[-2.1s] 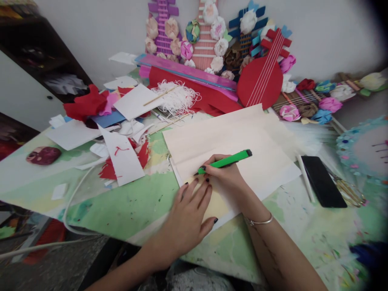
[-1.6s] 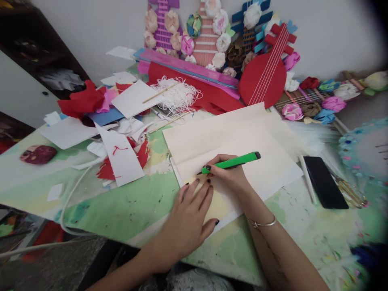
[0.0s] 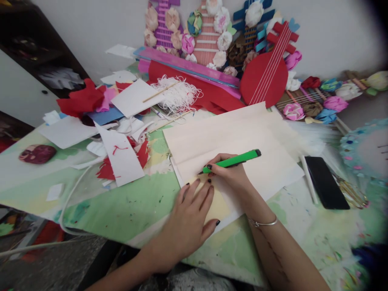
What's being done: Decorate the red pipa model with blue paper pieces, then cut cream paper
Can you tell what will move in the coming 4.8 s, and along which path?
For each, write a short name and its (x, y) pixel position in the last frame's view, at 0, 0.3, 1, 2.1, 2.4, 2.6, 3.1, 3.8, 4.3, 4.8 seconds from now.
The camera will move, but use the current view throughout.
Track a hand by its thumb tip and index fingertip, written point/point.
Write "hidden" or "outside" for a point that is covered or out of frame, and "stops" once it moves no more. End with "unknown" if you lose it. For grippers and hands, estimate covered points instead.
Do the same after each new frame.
green utility knife: (231, 162) (230, 162) (230, 161) (230, 153) stops
right hand: (209, 166)/(211, 167) (208, 167)/(210, 168) (208, 167)/(211, 167) (214, 156)/(227, 151) (212, 156)/(226, 154) stops

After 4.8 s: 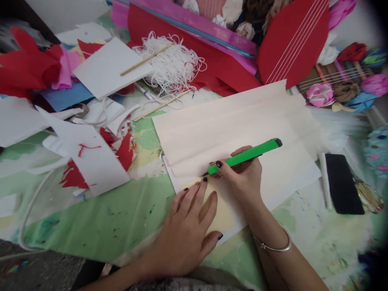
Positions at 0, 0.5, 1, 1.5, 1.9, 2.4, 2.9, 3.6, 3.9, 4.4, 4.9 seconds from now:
green utility knife: (243, 157) (244, 156) (245, 156) (247, 156) stops
right hand: (218, 161)/(237, 156) (218, 160)/(237, 156) (220, 159)/(238, 155) (222, 159)/(240, 155) (223, 158)/(241, 155) stops

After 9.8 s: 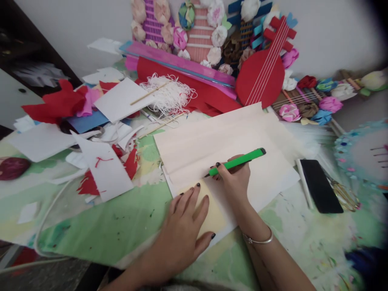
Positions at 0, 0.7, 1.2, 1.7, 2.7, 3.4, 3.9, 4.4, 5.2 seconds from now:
green utility knife: (236, 162) (251, 161) (254, 162) (252, 162) (251, 160) (268, 160) (281, 158) (284, 159) (290, 160)
pale yellow card: (205, 214) (167, 215) (157, 215) (156, 219) (137, 194) stops
cream paper sheet: (226, 159) (226, 159) (226, 159) (226, 159) (226, 159) (226, 159) (218, 161) (218, 161) (216, 159)
left hand: (211, 229)/(209, 199) (157, 224)/(155, 200) (172, 228)/(190, 209) (176, 230)/(197, 206) (216, 234)/(223, 225) (214, 232)/(226, 226) (210, 223)/(221, 220) (231, 234)/(228, 214) (231, 221)/(221, 213)
right hand: (217, 162)/(231, 162) (244, 155)/(238, 156) (250, 155)/(245, 157) (250, 155)/(244, 157) (249, 153)/(244, 156) (267, 152)/(258, 156) (282, 151)/(276, 155) (286, 151)/(279, 155) (293, 152)/(283, 156)

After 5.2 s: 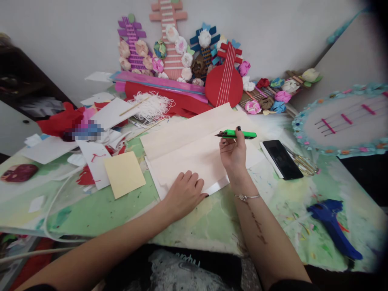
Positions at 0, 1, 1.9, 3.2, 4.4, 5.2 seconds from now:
green utility knife: (237, 134) (238, 134) (238, 135) (238, 134) (210, 150) (206, 152)
cream paper sheet: (197, 153) (197, 150) (197, 149) (198, 142) (199, 133) (192, 137)
left hand: (205, 192)/(197, 187) (205, 189)/(197, 187) (202, 184)/(194, 186) (196, 169)/(185, 172) (181, 135)/(174, 141) (165, 175)/(149, 150)
right hand: (237, 128)/(233, 132) (235, 128)/(233, 131) (235, 128)/(232, 131) (237, 127)/(234, 131) (208, 155)/(204, 151) (197, 148)/(198, 152)

